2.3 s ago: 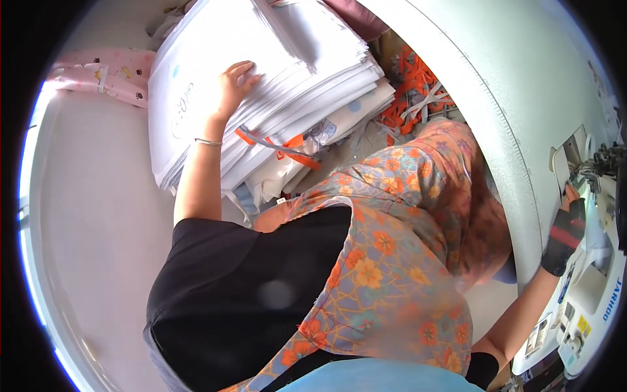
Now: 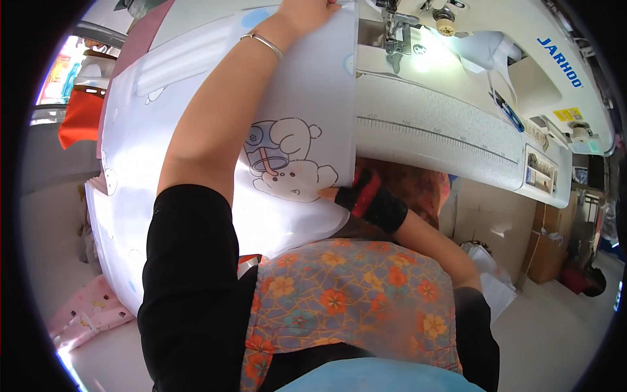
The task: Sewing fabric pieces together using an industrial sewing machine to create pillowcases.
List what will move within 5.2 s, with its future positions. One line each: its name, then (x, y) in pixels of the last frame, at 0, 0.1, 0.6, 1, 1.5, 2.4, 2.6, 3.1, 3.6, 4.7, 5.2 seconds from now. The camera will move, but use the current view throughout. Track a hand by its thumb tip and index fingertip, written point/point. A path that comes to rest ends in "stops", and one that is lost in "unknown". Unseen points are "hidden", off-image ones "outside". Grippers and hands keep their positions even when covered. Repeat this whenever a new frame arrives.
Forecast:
pale blue cartoon-print pillowcase fabric: (235, 137) (236, 137) (237, 135) (257, 158) (262, 149) (255, 116) (254, 105) (261, 105) (267, 101) (240, 113) (267, 93)
left hand: (331, 6)/(327, 3) (332, 7)/(328, 4) (342, 21)/(332, 12) (373, 74)/(378, 56) (377, 55)/(379, 41) (383, 88)/(384, 59) (380, 85)/(382, 56) (366, 76)/(373, 56) (382, 89)/(386, 70) (129, 165)/(128, 159) (260, 90)/(232, 54)
right hand: (323, 194)/(316, 172) (322, 193)/(316, 173) (313, 177)/(308, 153) (320, 249)/(312, 218) (337, 237)/(328, 216) (338, 194)/(331, 181) (333, 196)/(329, 186) (331, 205)/(326, 180) (338, 201)/(331, 188) (397, 156)/(389, 137) (361, 172)/(358, 156)

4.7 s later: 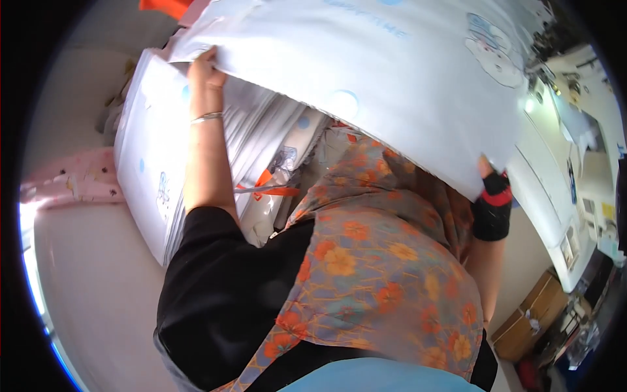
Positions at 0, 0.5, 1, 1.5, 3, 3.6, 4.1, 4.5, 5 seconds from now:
pale blue cartoon-print pillowcase fabric: (377, 44) (423, 37) (435, 40) (439, 37) outside (397, 49) (389, 71) (391, 70) (395, 47)
left hand: (210, 43)/(211, 37) (411, 37)/outside (453, 142)/(481, 128) (430, 118)/(467, 117) (305, 49)/(329, 34) (387, 190)/(400, 177) (401, 206)/(406, 195) (493, 122)/(502, 108) (501, 87)/(505, 74)
right hand: (475, 161)/(473, 143) (463, 151)/(459, 139) (468, 151)/(454, 155) (488, 159)/(491, 138) (481, 98)/(499, 74) (494, 112)/(496, 91) (423, 174)/(422, 160) (417, 171)/(414, 156) (434, 161)/(432, 148)

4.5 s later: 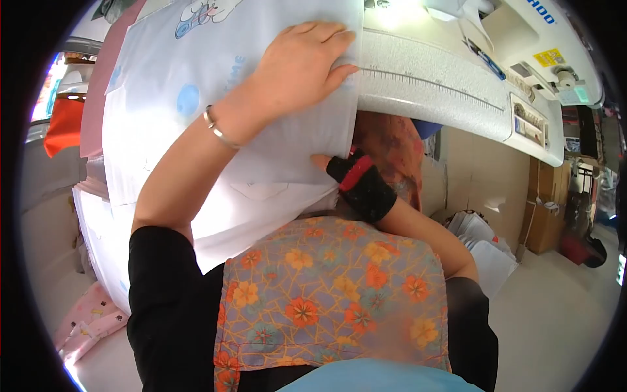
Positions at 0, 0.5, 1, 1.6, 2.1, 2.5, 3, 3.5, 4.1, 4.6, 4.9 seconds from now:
pale blue cartoon-print pillowcase fabric: (225, 93) (225, 68) (233, 45) (238, 29) (251, 37) (250, 24) (249, 7) (240, 4) (211, 54) (215, 88) (224, 90)
left hand: (350, 65)/(350, 44) (350, 24)/(348, 8) (358, 46)/(356, 22) (350, 57)/(353, 28) (300, 126)/(331, 93) (197, 124)/(210, 89) (159, 76)/(175, 51) (169, 84)/(184, 61) (272, 178)/(294, 159) (332, 168)/(350, 146) (341, 180)/(345, 172)
right hand: (314, 160)/(309, 145) (327, 139)/(323, 126) (325, 148)/(318, 132) (334, 129)/(332, 114) (376, 131)/(370, 107) (367, 112)/(355, 95) (335, 72)/(343, 40) (339, 48)/(345, 14) (361, 38)/(353, 22) (375, 122)/(373, 102) (333, 150)/(334, 136)

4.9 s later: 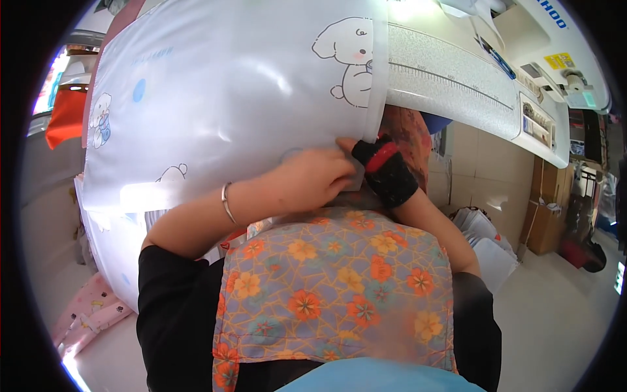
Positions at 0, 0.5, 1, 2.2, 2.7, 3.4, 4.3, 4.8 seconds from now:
pale blue cartoon-print pillowcase fabric: (225, 83) (206, 71) (221, 56) (210, 104) (203, 112) (221, 70) (230, 66) (226, 54)
left hand: (345, 173)/(349, 165) (361, 36)/(359, 19) outside (248, 35)/(234, 13) (246, 34)/(233, 14) (280, 1)/outside (361, 36)/(358, 6) (359, 33)/(357, 6)
right hand: (337, 142)/(337, 128) (332, 139)/(334, 104) (351, 140)/(363, 105) (359, 136)/(369, 101) (354, 143)/(369, 96) (337, 143)/(342, 116) (330, 174)/(325, 153) (331, 142)/(326, 128)

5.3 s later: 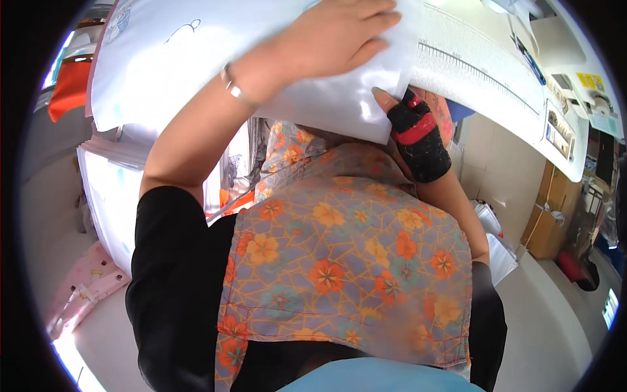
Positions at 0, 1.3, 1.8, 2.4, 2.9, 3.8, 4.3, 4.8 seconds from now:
pale blue cartoon-print pillowcase fabric: (250, 24) outside outside outside outside (233, 34) (241, 55) (254, 56)
left hand: (382, 49)/(395, 17) (267, 47)/(295, 14) outside outside outside (334, 24)/(332, 14) outside outside
right hand: (379, 87)/(374, 75) (387, 71)/(388, 34) (382, 26)/outside (367, 11)/outside (381, 10)/outside (327, 104)/(316, 90) (322, 134)/(316, 113) (346, 114)/(345, 95)

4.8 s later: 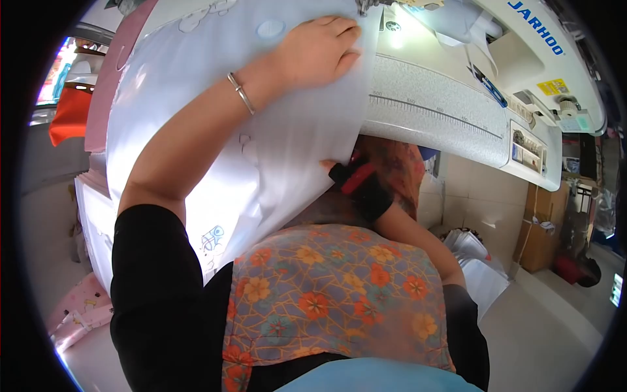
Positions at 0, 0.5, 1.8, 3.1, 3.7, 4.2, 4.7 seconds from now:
pale blue cartoon-print pillowcase fabric: (235, 113) (240, 89) (352, 138) (324, 125) (318, 110) (304, 112) (306, 89)
left hand: (352, 50)/(359, 30) (351, 43)/(359, 29) (342, 96)/(339, 58) (174, 196)/(185, 185) (139, 68)/(147, 67) (145, 74)/(138, 68) (281, 67)/(267, 32)
right hand: (319, 163)/(319, 145) (319, 172)/(321, 157) (408, 79)/(389, 62) (398, 47)/(377, 31) (381, 60)/(368, 42) (367, 80)/(358, 56) (379, 87)/(368, 63)

